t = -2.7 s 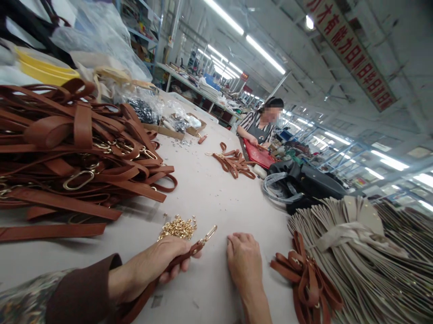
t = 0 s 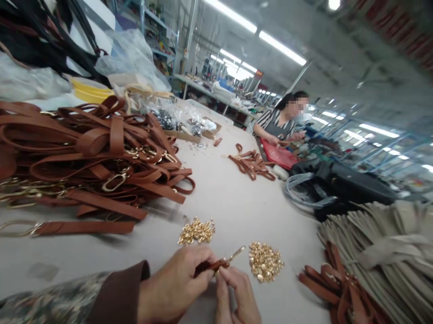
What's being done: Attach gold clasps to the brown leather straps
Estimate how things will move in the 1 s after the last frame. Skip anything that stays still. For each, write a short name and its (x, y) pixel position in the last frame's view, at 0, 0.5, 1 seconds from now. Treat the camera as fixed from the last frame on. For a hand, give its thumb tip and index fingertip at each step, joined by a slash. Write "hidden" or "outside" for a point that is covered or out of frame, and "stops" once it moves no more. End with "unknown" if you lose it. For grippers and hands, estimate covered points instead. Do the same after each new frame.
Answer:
brown leather strap with gold clasp: (208, 267) (216, 276) (224, 286)

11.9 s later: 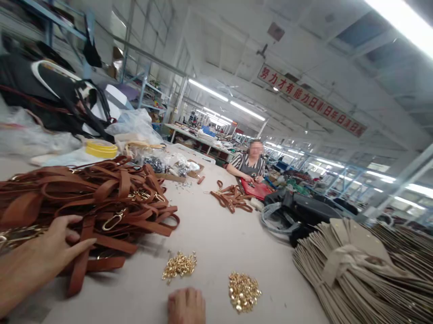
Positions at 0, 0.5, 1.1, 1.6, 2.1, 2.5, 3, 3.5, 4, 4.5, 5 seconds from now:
brown leather strap with gold clasp: (81, 257) (92, 279) outside outside outside outside (200, 319) (194, 320) outside (199, 306) (201, 311)

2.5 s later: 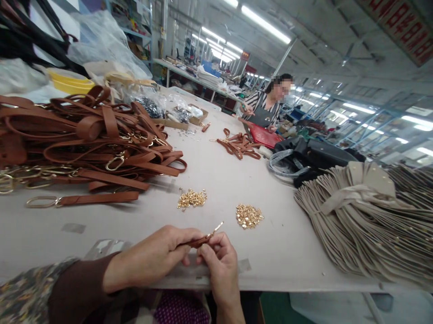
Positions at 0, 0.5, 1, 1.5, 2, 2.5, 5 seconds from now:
brown leather strap with gold clasp: (193, 243) (211, 234) (206, 234) (201, 239) (211, 225) (212, 228) hidden
brown leather strap with gold clasp: (89, 199) (89, 199) (89, 199) (89, 199) (89, 199) (89, 199) (76, 213)
left hand: (194, 250)/(207, 257) (217, 238)/(232, 237) (229, 224)/(232, 228) (222, 225)/(222, 228) (220, 227)/(225, 227) (220, 228)/(228, 228) (54, 208)/(57, 213)
right hand: (203, 245)/(206, 249) (228, 235)/(229, 240) (266, 218)/(262, 213) (259, 219)/(263, 218) (226, 233)/(224, 230) (226, 231)/(227, 230) unknown

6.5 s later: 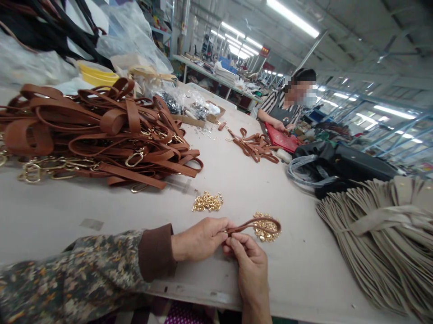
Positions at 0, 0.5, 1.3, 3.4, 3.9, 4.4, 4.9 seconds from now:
brown leather strap with gold clasp: (248, 225) (252, 233) (245, 218) hidden outside hidden hidden
brown leather strap with gold clasp: hidden hidden hidden hidden hidden (134, 184) (199, 177)
left hand: (230, 237)/(239, 242) (234, 242)/(244, 245) (234, 220)/(238, 220) (192, 236)/(203, 230) unknown
right hand: (232, 237)/(230, 236) (235, 237)/(236, 243) (261, 237)/(255, 233) unknown

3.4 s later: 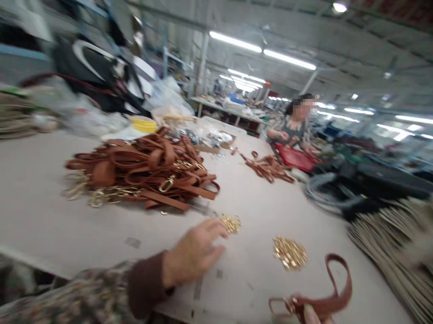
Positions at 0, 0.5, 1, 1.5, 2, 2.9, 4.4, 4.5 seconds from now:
brown leather strap with gold clasp: hidden hidden (169, 203) (221, 196) (258, 230) (262, 244) (259, 237) (259, 237)

